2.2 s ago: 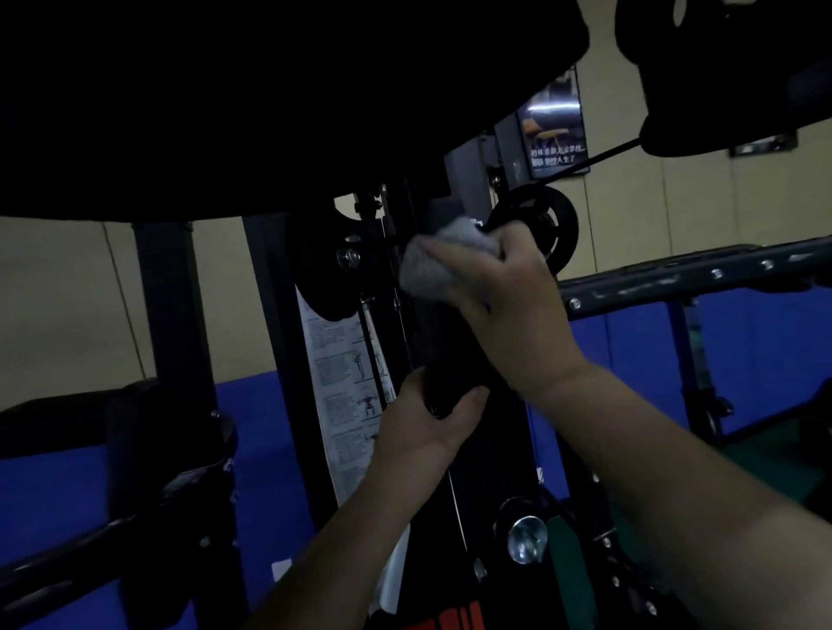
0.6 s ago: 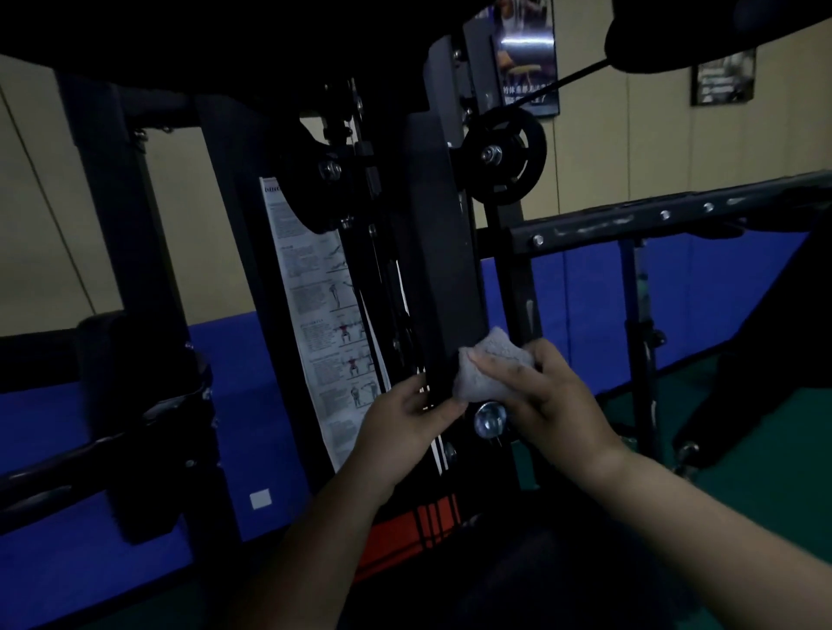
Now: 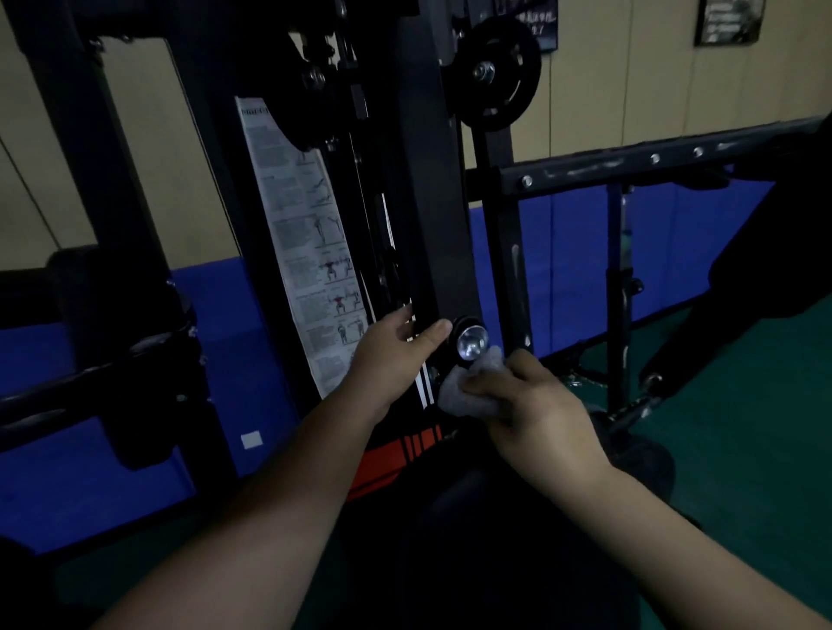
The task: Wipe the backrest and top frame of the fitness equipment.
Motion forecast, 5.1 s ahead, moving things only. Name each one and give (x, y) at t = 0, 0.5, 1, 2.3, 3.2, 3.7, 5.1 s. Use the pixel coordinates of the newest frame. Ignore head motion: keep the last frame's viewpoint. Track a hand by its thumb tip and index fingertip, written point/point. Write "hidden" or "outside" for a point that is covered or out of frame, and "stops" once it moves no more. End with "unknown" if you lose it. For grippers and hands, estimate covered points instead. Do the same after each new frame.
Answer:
small grey cleaning cloth: (471, 387) (461, 409) (453, 409) (595, 416) hidden hidden hidden
left hand: (450, 319)/(419, 302) (452, 491)/(444, 474) (474, 489)/(449, 479) (433, 479)/(401, 427) unknown
right hand: (487, 413)/(462, 383) (458, 423)/(447, 408) (451, 438)/(435, 428) (577, 418)/(579, 364) unknown

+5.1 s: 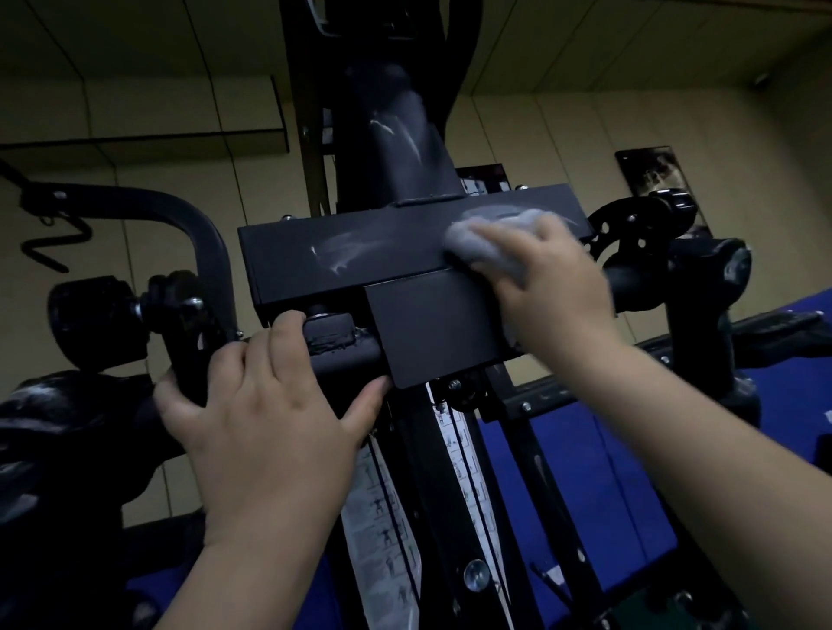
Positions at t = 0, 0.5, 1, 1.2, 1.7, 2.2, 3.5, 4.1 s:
small grey cleaning cloth: (494, 242) (531, 242) (361, 238) (368, 233) (268, 242) (472, 209) (484, 193) (400, 128)
left hand: (378, 381)/(289, 337) (379, 382)/(292, 337) (377, 381)/(286, 345) (366, 387)/(277, 366) (370, 372)/(280, 371) (332, 318)/(293, 287) (361, 250)/(330, 220) (360, 237)/(329, 225)
right hand: (481, 259)/(471, 216) (516, 259)/(497, 230) (349, 261)/(343, 224) (356, 251)/(350, 214) (254, 263)/(240, 219) (453, 227)/(449, 192) (479, 205)/(468, 168) (387, 142)/(381, 103)

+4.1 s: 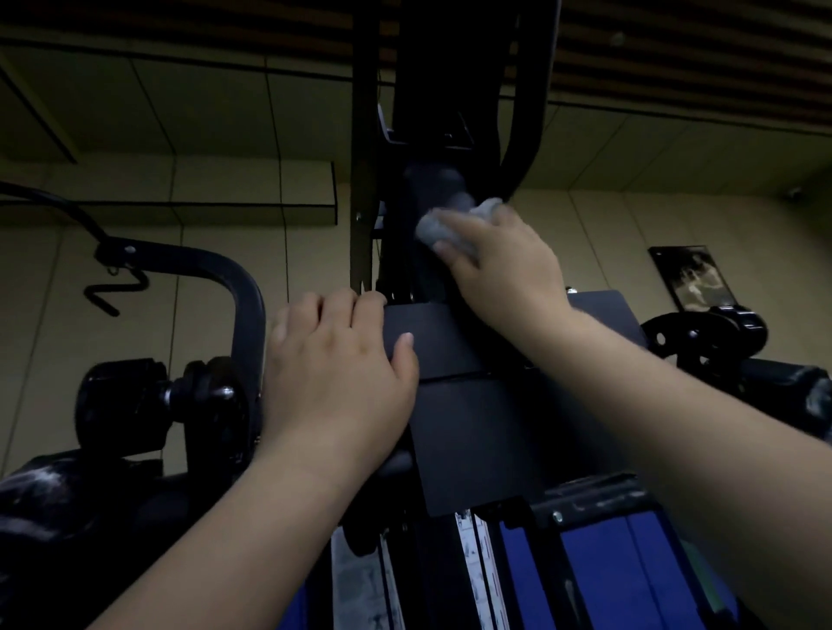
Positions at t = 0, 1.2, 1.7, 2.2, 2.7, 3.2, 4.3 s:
small grey cleaning cloth: (452, 226) (449, 167) (465, 327) (596, 347) (690, 379) (682, 399) (297, 399)
left hand: (403, 331)/(372, 313) (420, 337)/(376, 315) (418, 346)/(372, 305) (449, 377)/(431, 331) (611, 427)/(561, 344) (604, 434)/(544, 365) (85, 536)/(78, 414)
right hand: (439, 238)/(437, 203) (454, 176)/(467, 168) (467, 348)/(453, 310) (595, 365)/(578, 324) (687, 389)/(678, 352) (669, 424)/(662, 369) (280, 429)/(273, 358)

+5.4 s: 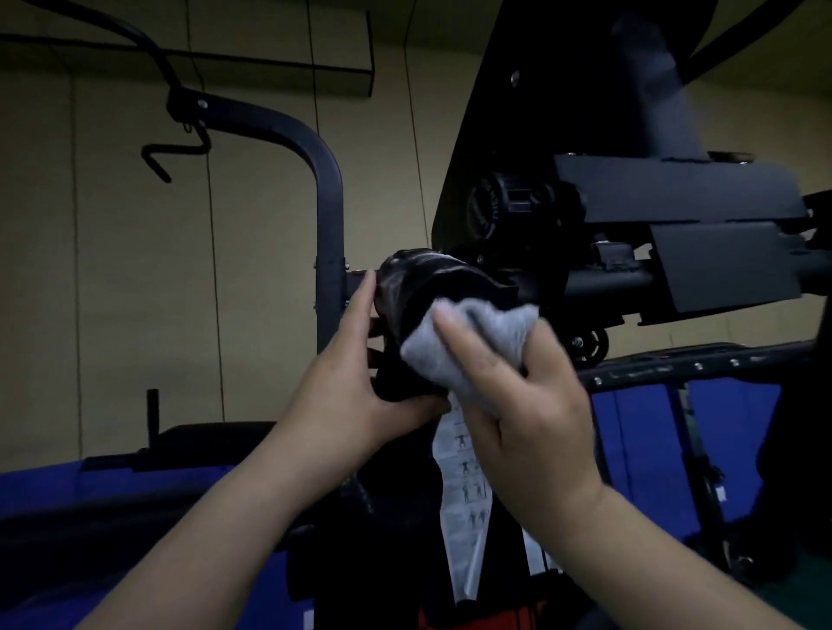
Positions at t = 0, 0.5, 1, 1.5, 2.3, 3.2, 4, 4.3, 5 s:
small grey cleaning cloth: (465, 342) (456, 250) (379, 253) (389, 273) (371, 273) (410, 259) (407, 474) (429, 442) (409, 502)
left hand: (448, 405)/(396, 266) (451, 402)/(369, 263) (441, 399)/(379, 287) (443, 399)/(414, 356) (443, 394)/(408, 339) (397, 434)/(389, 362) (378, 559)/(361, 422) (385, 550)/(365, 422) (395, 553)/(358, 445)
right hand: (463, 351)/(449, 298) (452, 272)/(438, 203) (370, 248)/(345, 239) (384, 268)/(361, 262) (354, 275)/(355, 278) (401, 250)/(390, 228) (411, 452)/(402, 432) (428, 414)/(441, 413) (398, 524)/(391, 513)

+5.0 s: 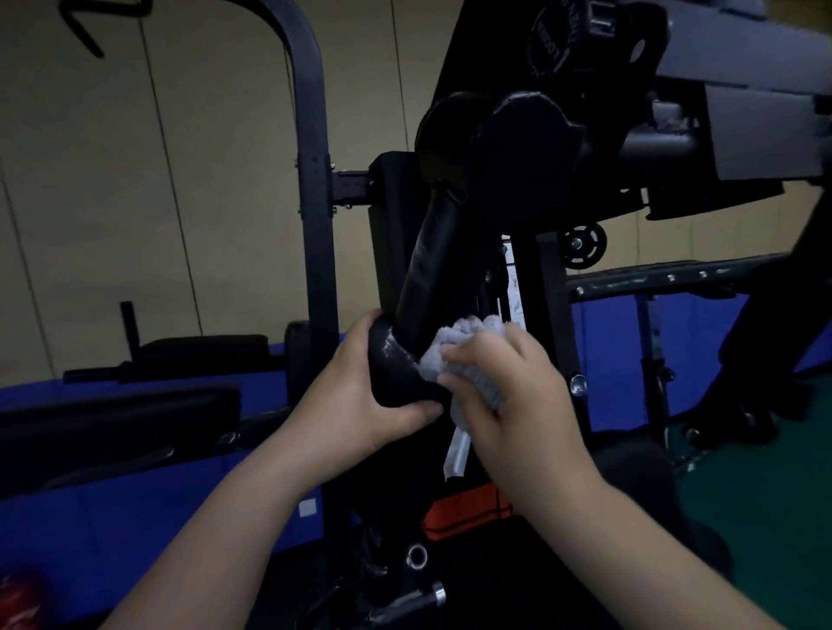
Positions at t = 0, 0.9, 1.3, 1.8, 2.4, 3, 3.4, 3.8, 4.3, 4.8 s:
small grey cleaning cloth: (460, 356) (491, 431) (390, 494) (350, 542) (388, 462) (387, 353) (360, 349) (370, 341) (356, 330) (372, 294)
left hand: (439, 406)/(399, 311) (385, 387)/(366, 341) (403, 448)/(397, 424) (365, 457)/(388, 441) (412, 467)/(409, 397) (416, 368)/(386, 317) (360, 347)/(379, 331) (388, 323)/(380, 336) (373, 300)/(372, 310) (392, 298)/(390, 291)
right hand: (447, 377)/(445, 364) (477, 393)/(516, 362) (422, 456)/(402, 439) (368, 513)/(400, 464) (417, 464)/(399, 438) (380, 416)/(453, 311) (388, 417)/(454, 326) (388, 418)/(453, 329) (391, 409)/(444, 327) (399, 377)/(437, 328)

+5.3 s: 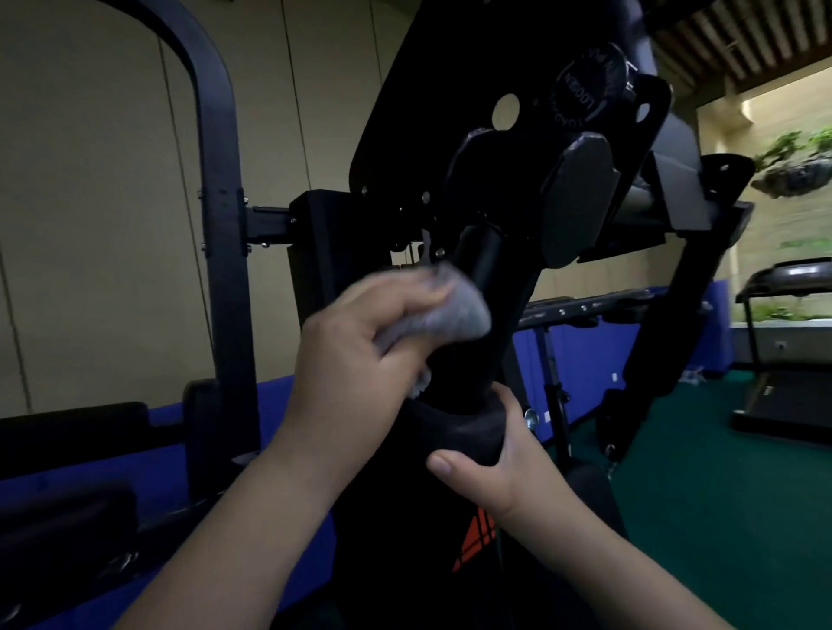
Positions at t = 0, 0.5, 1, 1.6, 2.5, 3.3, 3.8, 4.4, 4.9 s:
small grey cleaning cloth: (439, 317) (447, 234) (421, 307) (410, 303) (625, 110) (398, 338) (281, 628) outside outside
left hand: (445, 319)/(465, 273) (462, 240)/(466, 208) (445, 269)/(466, 279) (411, 285)/(435, 285) (630, 62)/(621, 85) (424, 320)/(417, 344) (264, 577)/(281, 567) outside/(329, 608) outside
right hand: (428, 469)/(459, 386) (425, 468)/(453, 381) (431, 467)/(458, 381) (424, 471)/(455, 378) (436, 473)/(458, 382) (432, 464)/(463, 389) (387, 615)/(437, 486) (375, 626)/(420, 512) (371, 623)/(424, 500)

